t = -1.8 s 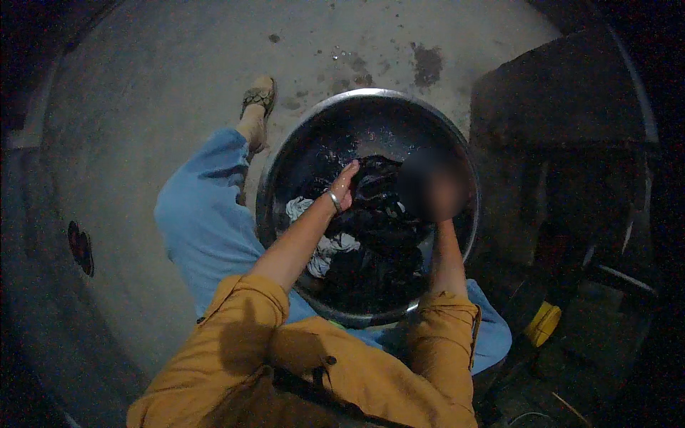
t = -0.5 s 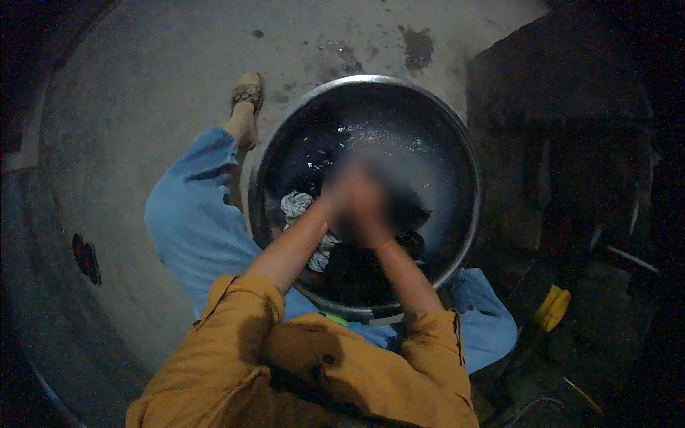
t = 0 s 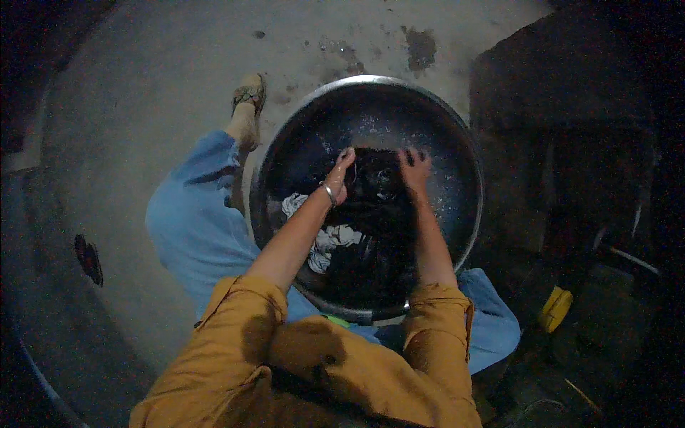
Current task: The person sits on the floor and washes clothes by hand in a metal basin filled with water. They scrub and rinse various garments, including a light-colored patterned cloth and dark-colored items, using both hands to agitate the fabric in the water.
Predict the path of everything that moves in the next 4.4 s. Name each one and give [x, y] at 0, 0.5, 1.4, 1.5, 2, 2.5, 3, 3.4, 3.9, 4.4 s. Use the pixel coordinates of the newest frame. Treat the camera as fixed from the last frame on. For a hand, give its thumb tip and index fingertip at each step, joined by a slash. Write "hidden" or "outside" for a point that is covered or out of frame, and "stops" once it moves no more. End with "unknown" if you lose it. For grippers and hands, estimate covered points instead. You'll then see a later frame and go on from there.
black garment with white lettering: [376, 193] [377, 209] [387, 193] [403, 201] [398, 219] [412, 227] [369, 216] [371, 210] [372, 212] [369, 275]
left hand: [352, 158]/[360, 158] [376, 171]/[371, 173] [363, 178]/[355, 166] [383, 187]/[380, 173] [395, 223]/[409, 203] [386, 210]/[402, 200] [333, 224]/[344, 209] [340, 234]/[342, 210] [346, 203]/[345, 194] [287, 340]/[287, 323]
right hand: [399, 155]/[409, 151] [381, 162]/[387, 161] [590, 35]/[580, 20] [520, 23]/[521, 7] [399, 234]/[407, 196] [443, 220]/[445, 206] [391, 245]/[398, 238] [386, 246]/[396, 239] [395, 235]/[401, 238] [392, 244]/[388, 236]

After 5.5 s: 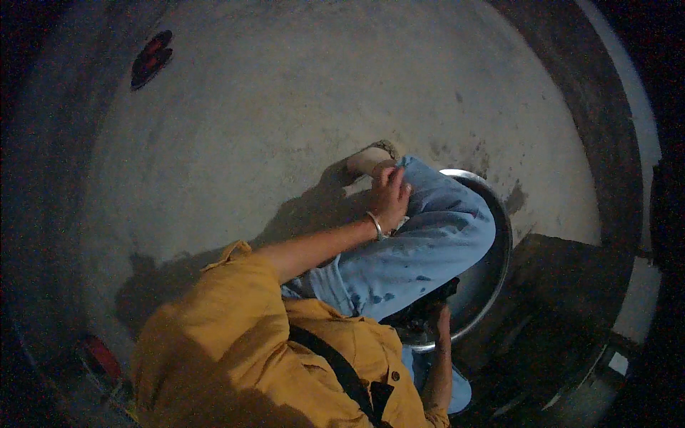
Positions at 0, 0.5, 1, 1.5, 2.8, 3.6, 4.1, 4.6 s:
black garment with white lettering: [428, 301] [430, 309] [428, 278] [433, 287] [471, 288] [428, 263] [435, 277] [435, 257]
left hand: [408, 190]/[401, 170] [418, 217]/[412, 195] [494, 262]/[508, 249] [416, 246]/[429, 242] [489, 260]/[496, 250] [446, 233]/[438, 217] [445, 232]/[441, 245] [456, 226]/[449, 239]
right hand: [443, 305]/[433, 302] [441, 311]/[432, 310] [442, 304]/[440, 300] [457, 314]/[452, 310] [512, 307]/[522, 305] [460, 265]/[459, 268] [442, 242]/[441, 243] [457, 250]/[456, 250]

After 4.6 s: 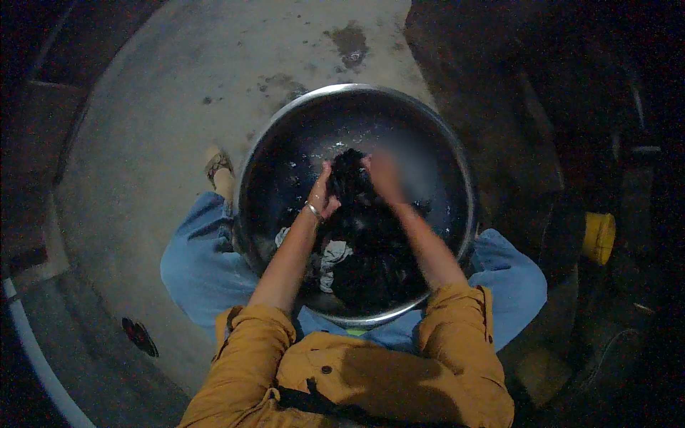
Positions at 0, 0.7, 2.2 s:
black garment with white lettering: [355, 198] [361, 199] [374, 203]
right hand: [367, 162]/[371, 160] [378, 155]/[386, 146] [393, 143]/[406, 137]

